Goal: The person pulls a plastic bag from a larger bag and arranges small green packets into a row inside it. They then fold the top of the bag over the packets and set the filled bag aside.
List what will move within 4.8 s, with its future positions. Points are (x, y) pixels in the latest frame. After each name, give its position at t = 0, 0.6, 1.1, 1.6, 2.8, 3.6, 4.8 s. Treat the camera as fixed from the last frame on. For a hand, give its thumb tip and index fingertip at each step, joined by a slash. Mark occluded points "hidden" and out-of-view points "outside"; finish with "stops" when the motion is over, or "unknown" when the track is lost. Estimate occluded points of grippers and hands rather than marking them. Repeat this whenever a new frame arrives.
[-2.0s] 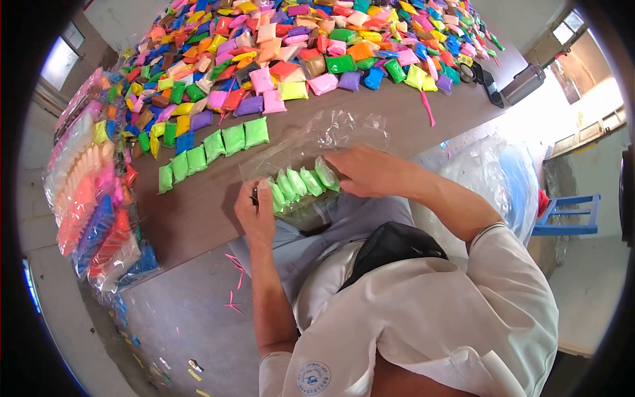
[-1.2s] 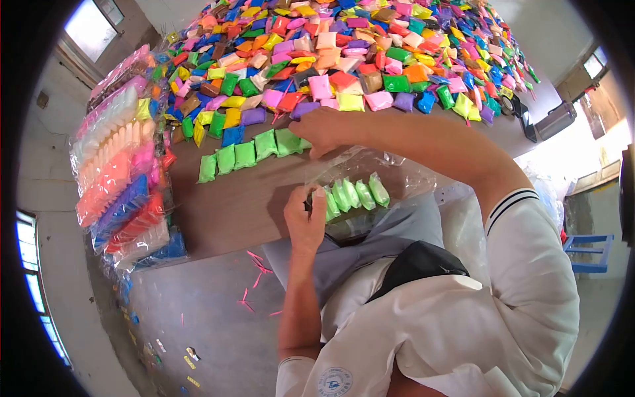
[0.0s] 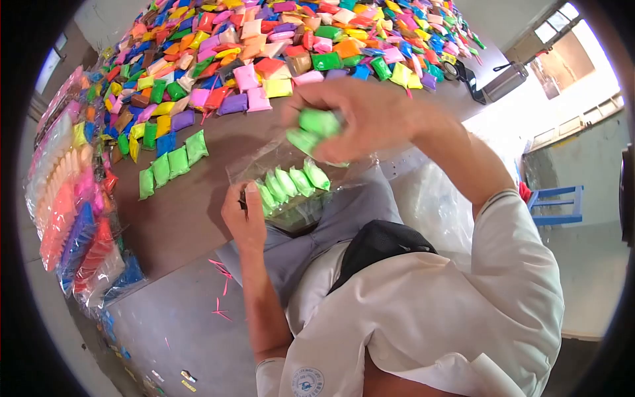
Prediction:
clear plastic bag: (293, 179) (301, 163) (302, 161) (302, 163) (296, 171) (297, 185) (299, 163)
light green packet: (319, 122) (331, 160) (329, 153) (337, 160) stops
light green packet: (303, 140) (323, 165) (327, 166) stops
light green packet: (196, 147) (196, 147) (196, 147) (196, 147) (197, 152) (174, 172) (361, 150)
light green packet: (179, 161) (179, 161) (179, 161) (179, 161) (179, 161) (179, 161) (348, 156)
right hand: (321, 155)/(298, 132) (323, 171)/(325, 149) (334, 159)/(331, 148) (342, 152)/(355, 158) (196, 156)/(190, 142) (184, 178)/(174, 164) (358, 166)/(352, 146)

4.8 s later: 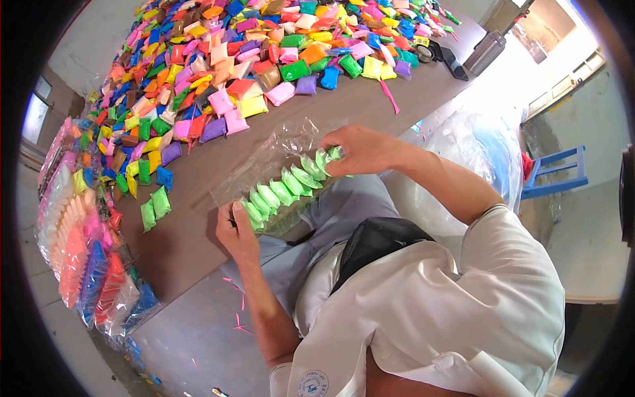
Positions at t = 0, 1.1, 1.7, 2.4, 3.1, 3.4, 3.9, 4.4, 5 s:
clear plastic bag: (278, 177) (279, 174) (280, 174) (280, 184) (285, 169) (295, 146) (281, 180) (273, 171) (269, 172)
light green packet: (161, 202) (161, 202) (161, 202) (161, 202) (163, 215) (191, 192) (287, 129) (298, 152) (292, 174)
right hand: (331, 170)/(325, 151) (334, 154)/(321, 138) (325, 138)/(319, 135) (167, 187)/(169, 183) (177, 222)/(172, 213) (166, 231)/(165, 220) (289, 120)/(292, 115) (307, 152)/(311, 133) (295, 169)/(298, 153)

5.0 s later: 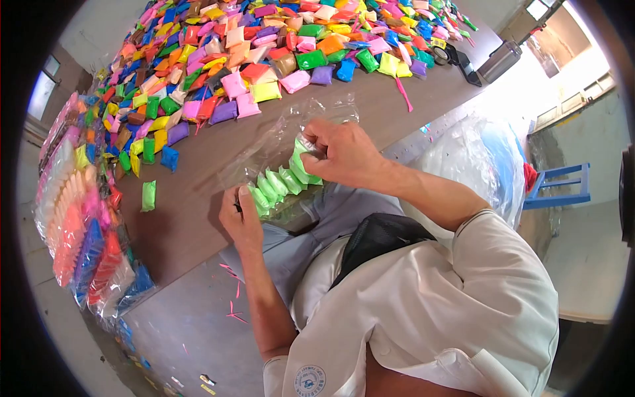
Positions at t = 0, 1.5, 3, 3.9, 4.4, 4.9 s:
clear plastic bag: (280, 159) (284, 164) (304, 151) (297, 153) (281, 166) (279, 167)
light green packet: (304, 163) (320, 163) hidden hidden hidden hidden
light green packet: (149, 196) (149, 196) hidden (208, 236) (291, 149) (295, 144)
left hand: (243, 189)/(246, 188) (243, 189)/(247, 190) (257, 198)/(253, 191) (247, 194)/(247, 191) (243, 188)/(246, 188) (242, 188)/(247, 188)
right hand: (309, 157)/(313, 141) (317, 152)/(317, 144) (145, 210)/(146, 204) (219, 244)/(210, 225) (303, 153)/(292, 138) (298, 154)/(293, 135)

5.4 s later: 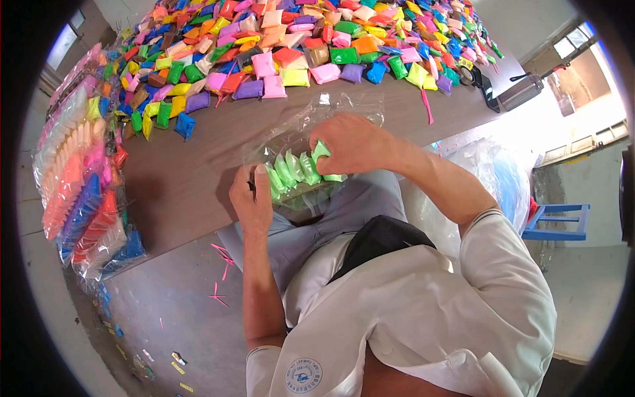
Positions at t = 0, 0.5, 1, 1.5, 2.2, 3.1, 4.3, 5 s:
light green packet: (319, 152) (319, 161) (318, 177) (317, 170) (321, 165) (321, 165) (321, 163) hidden
right hand: (322, 162)/(318, 146) (318, 178)/(310, 148) (332, 185)/(311, 154) (331, 174)/(314, 147) (333, 178)/(326, 154) (333, 176)/(312, 155) (325, 179)/(320, 144) (305, 186)/(284, 157)

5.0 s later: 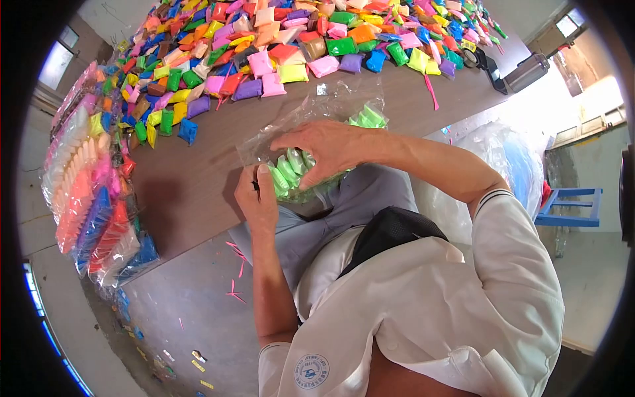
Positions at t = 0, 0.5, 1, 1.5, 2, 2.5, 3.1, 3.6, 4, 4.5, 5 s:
clear plastic bag: (313, 144) (311, 143) (314, 148) (317, 142) (313, 143) (315, 141) (314, 138) (324, 133) (316, 138) (314, 140) (311, 135)
left hand: (261, 167)/(265, 167) (261, 167)/(266, 168) (262, 168)/(266, 167) (262, 167)/(268, 166) (263, 167)/(267, 168) (262, 167)/(267, 168) (262, 167)/(267, 170) (262, 167)/(267, 167) (262, 168)/(267, 168) (261, 166)/(269, 167) (245, 147)/(249, 166)
right hand: (308, 183)/(285, 155) (314, 194)/(281, 164) (351, 124)/(336, 109) (375, 154)/(345, 126) (366, 165)/(332, 130) (349, 180)/(312, 143) (349, 178)/(310, 138) (312, 194)/(285, 158) (361, 173)/(341, 121) (359, 165)/(339, 133) (344, 144)/(332, 132)

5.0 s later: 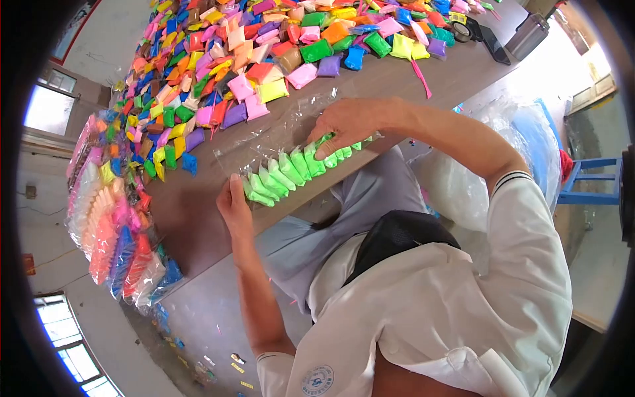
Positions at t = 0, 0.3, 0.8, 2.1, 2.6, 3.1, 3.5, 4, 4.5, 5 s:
clear plastic bag: (293, 154) (290, 150) (285, 156) (300, 155) (300, 154) (299, 155) (297, 160) (313, 149) (320, 148) (319, 151)
left hand: (234, 177)/(242, 192) (233, 170)/(240, 189) (235, 172)/(243, 188) (238, 171)/(246, 183) (240, 170)/(247, 182) (238, 171)/(248, 182) (223, 179)/(231, 182) (300, 149)/(292, 159) (300, 149)/(293, 161) (315, 155)/(298, 157)
right hand: (323, 160)/(314, 147) (321, 155)/(303, 125) (296, 185)/(275, 160) (302, 110)/(294, 102) (332, 154)/(321, 131) (302, 175)/(293, 146) (298, 177)/(294, 160) (326, 117)/(320, 102) (346, 147)/(339, 130) (344, 133)/(330, 113)

